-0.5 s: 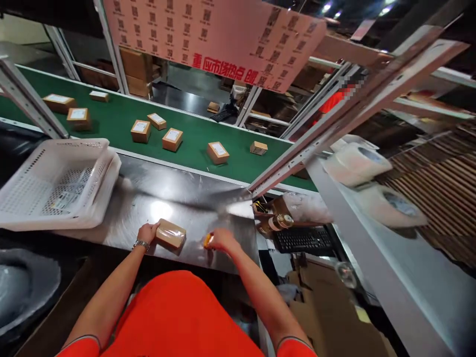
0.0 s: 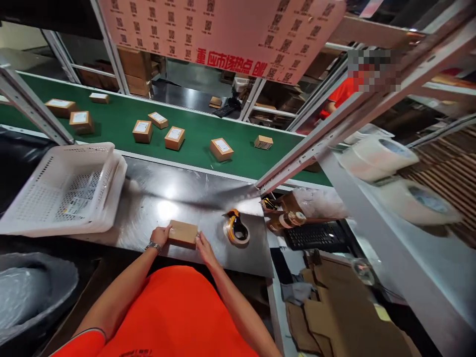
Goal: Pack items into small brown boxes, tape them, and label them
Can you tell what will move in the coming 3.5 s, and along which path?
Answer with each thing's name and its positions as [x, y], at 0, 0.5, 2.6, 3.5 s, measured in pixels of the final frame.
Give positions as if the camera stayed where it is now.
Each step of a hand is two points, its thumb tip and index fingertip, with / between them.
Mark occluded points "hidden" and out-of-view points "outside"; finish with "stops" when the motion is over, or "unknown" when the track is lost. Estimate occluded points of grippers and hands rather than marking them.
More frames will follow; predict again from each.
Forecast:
white shipping label: [76, 205] [76, 205] [165, 280] outside
right hand: [197, 237]/[201, 230] [193, 225]/[197, 221] [179, 266]/[185, 271] outside/[233, 349]

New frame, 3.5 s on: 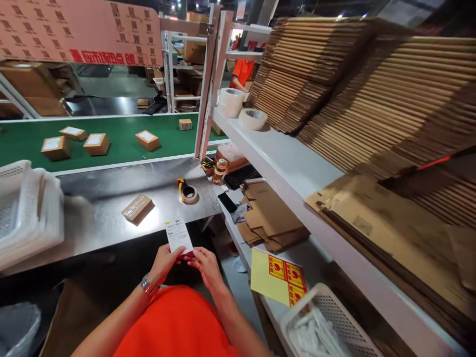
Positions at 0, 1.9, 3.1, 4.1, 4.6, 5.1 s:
small brown cardboard box: [138, 208] [138, 208] [138, 208] [147, 207] [148, 206] [146, 204]
white shipping label: [178, 237] [210, 262] [114, 199] [135, 200] [135, 198] [130, 196]
left hand: [188, 247]/[186, 246] [202, 254]/[195, 254] [118, 216]/[121, 216] [148, 210]/[139, 202] [148, 211]/[140, 201] [145, 215]/[139, 200]

